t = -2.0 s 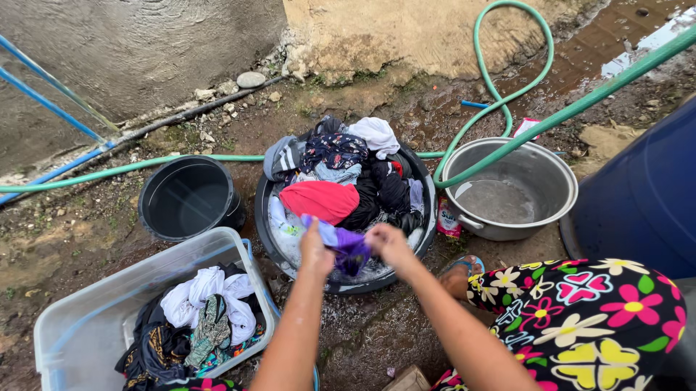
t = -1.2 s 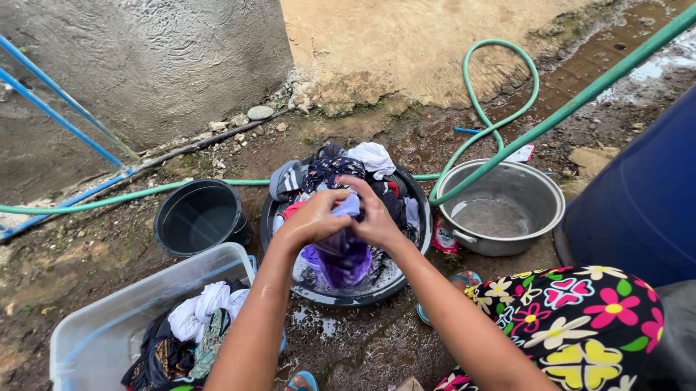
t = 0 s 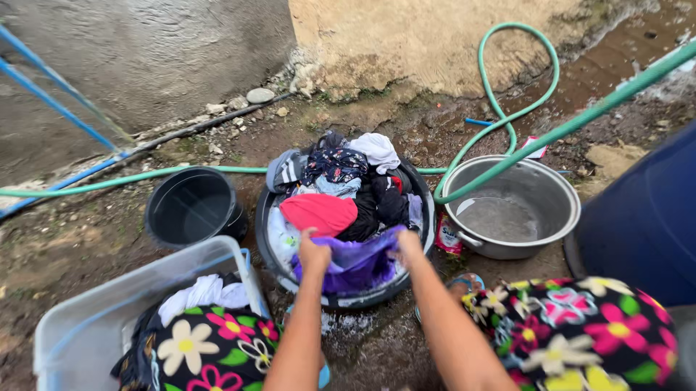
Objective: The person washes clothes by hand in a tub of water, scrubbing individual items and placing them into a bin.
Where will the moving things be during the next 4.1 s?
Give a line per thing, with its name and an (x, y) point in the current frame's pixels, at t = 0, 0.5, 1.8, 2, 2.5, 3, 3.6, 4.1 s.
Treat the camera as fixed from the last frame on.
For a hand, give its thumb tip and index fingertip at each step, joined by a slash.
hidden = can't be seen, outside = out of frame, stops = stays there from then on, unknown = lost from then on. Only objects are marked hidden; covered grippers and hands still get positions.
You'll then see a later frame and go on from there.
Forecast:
purple jersey with black lettering: (353, 261) (351, 275) (391, 149) (371, 226) (373, 259) (370, 260) (410, 127) (375, 240)
left hand: (323, 247)/(314, 231) (344, 285)/(344, 288) (297, 144)/(289, 142) (333, 207)/(328, 206) (354, 260)/(348, 248) (338, 240)/(336, 242) (303, 88)/(287, 74) (353, 240)/(353, 212)
right hand: (394, 231)/(391, 228) (356, 275)/(363, 257) (476, 86)/(484, 76) (404, 191)/(414, 197) (366, 253)/(378, 243) (396, 225)/(405, 237) (524, 65)/(523, 94) (388, 228)/(395, 214)

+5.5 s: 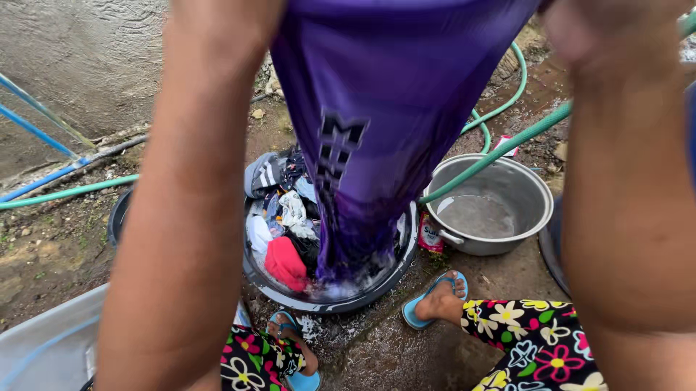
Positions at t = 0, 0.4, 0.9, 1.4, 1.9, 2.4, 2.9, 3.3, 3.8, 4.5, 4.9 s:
purple jersey with black lettering: (381, 119) (360, 228) (357, 288) (352, 279) (356, 217) (442, 104) (375, 210) (369, 183) (353, 213) (343, 233) (334, 224)
left hand: (283, 9)/outside (321, 186)/(308, 187) (325, 280)/(321, 258) (316, 255)/(314, 253) (389, 177)/(370, 131) (386, 236)/(372, 216) (403, 201)/(374, 173) (360, 173)/(346, 162) (294, 220)/(320, 198) (287, 198)/(318, 196) (312, 178)/(339, 193)
right hand: outside/(486, 10) (396, 177)/(412, 197) (349, 269)/(360, 252) (375, 235)/(381, 244) (364, 153)/(367, 148) outside (390, 250)/(408, 203) (401, 188)/(392, 181) (381, 199)/(365, 190) (379, 212)/(369, 210) (349, 236)/(347, 218)

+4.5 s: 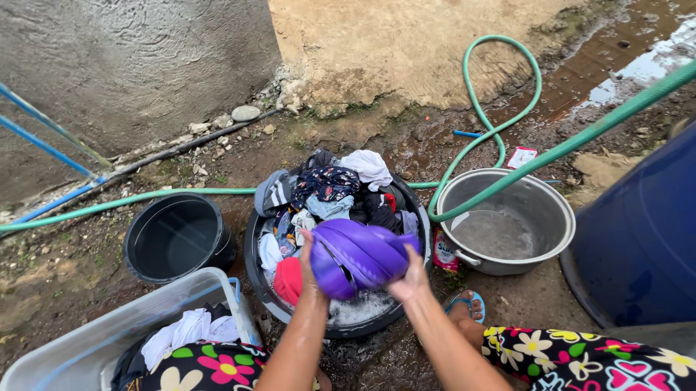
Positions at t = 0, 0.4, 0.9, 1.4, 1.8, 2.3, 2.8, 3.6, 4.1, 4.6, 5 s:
purple jersey with black lettering: (359, 256) (348, 249) (341, 259) (260, 211) (95, 340) (113, 389) stops
black garment: hidden hidden hidden (333, 299) (331, 286) (342, 295) (339, 288) (364, 249) (354, 290) (362, 308) (358, 223)
left hand: (302, 228)/(334, 225) (328, 208)/(357, 223) (346, 223)/(334, 221) (222, 195)/(214, 193) (86, 332)/(63, 322) (242, 273)/(239, 258) (316, 296)/(318, 285) (366, 263)/(362, 234) (353, 321)/(349, 300) (360, 286)/(353, 286) (340, 183)/(341, 178)
right hand: (399, 241)/(388, 238) (371, 279)/(368, 259) (345, 331)/(318, 317) (291, 268)/(282, 266) (331, 275)/(336, 271) (350, 288)/(353, 289) (343, 307)/(342, 298) (371, 235)/(377, 224) (374, 305)/(352, 287) (365, 297)/(366, 290) (407, 222)/(402, 216)

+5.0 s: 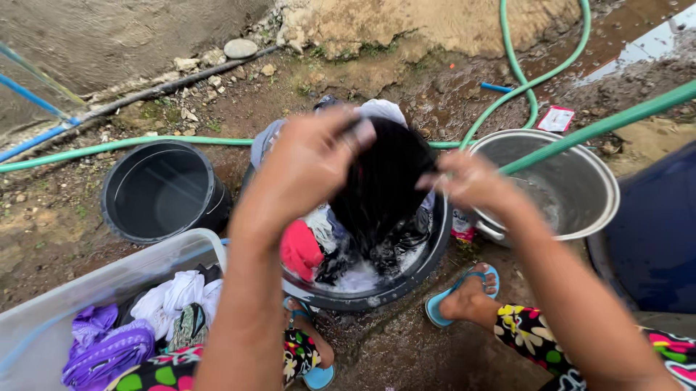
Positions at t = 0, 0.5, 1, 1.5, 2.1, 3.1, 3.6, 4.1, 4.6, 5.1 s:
black garment: (378, 185) (379, 233) (375, 290) (375, 228) (376, 222) (385, 205) (440, 192) (385, 181) (363, 194) (377, 202)
left hand: (370, 136)/(370, 130) (376, 214)/(361, 219) (372, 287)/(363, 282) (333, 201)/(331, 201) (358, 190)/(346, 157) (379, 251)/(360, 195) (401, 206)/(393, 172) (361, 154)/(360, 146) (316, 152)/(335, 146) (350, 156)/(363, 166)
right hand: (432, 185)/(425, 178) (388, 217)/(398, 217) (385, 273)/(391, 270) (412, 207)/(418, 186) (379, 210)/(375, 186) (377, 170)/(390, 167) (528, 178)/(548, 153) (420, 180)/(408, 168) (386, 215)/(392, 183) (414, 187)/(414, 184)

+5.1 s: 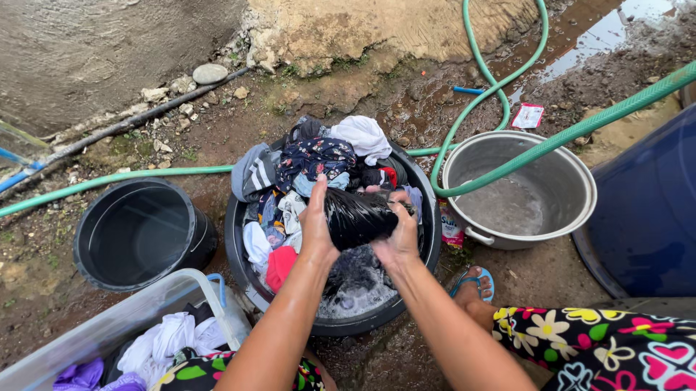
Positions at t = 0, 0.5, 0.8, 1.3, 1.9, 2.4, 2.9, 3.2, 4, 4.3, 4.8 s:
black garment: (359, 217) (356, 260) (356, 273) (228, 234) (135, 358) stops
small black garment with pink trim: hidden hidden hidden (323, 296) (332, 272) (382, 192) (349, 278) (359, 302) (391, 199) (362, 253) (369, 283)
left hand: (323, 180)/(337, 188) (369, 220)/(365, 229) (368, 243)/(352, 242) (198, 209)/(181, 210) (300, 277)/(300, 249) (342, 246)/(337, 237) (359, 283)/(344, 256) (356, 293)/(347, 284) (365, 255)/(352, 221) (361, 263)/(352, 241) (379, 297)/(357, 279)
right hand: (390, 205)/(390, 202) (354, 318)/(343, 304) (335, 328)/(329, 319) (311, 265)/(304, 255) (340, 263)/(333, 241) (394, 172)/(396, 148) (369, 257)/(369, 234) (369, 274)/(369, 258) (415, 143)/(392, 154) (366, 239)/(363, 223) (365, 256)/(368, 255)

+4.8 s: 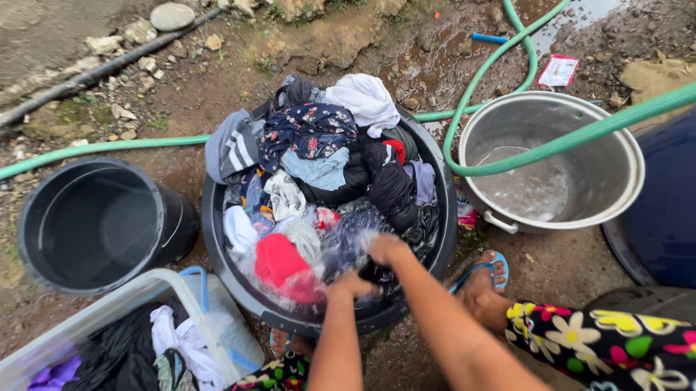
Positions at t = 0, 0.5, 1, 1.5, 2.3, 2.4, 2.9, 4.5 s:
small black garment with pink trim: (368, 274) (438, 188) (369, 233) (370, 237) (368, 261) (368, 258) (339, 289) outside
long black garment: (419, 234) (419, 234) (419, 234) (419, 234) (419, 234) (419, 234) (419, 234) (498, 126)
left hand: (379, 293)/(355, 270) (394, 245)/(357, 210) (317, 200)/(322, 184) (313, 224)/(352, 211) (324, 225)/(334, 227) (327, 223)/(336, 224) (331, 212)/(339, 215) (382, 275)/(364, 241)
right hand: (363, 245)/(368, 241) (672, 57)/(648, 79) (388, 265)/(416, 200) (380, 220)/(393, 197) (391, 224)/(388, 217) (387, 230)/(388, 218) (332, 299)/(333, 285) unknown

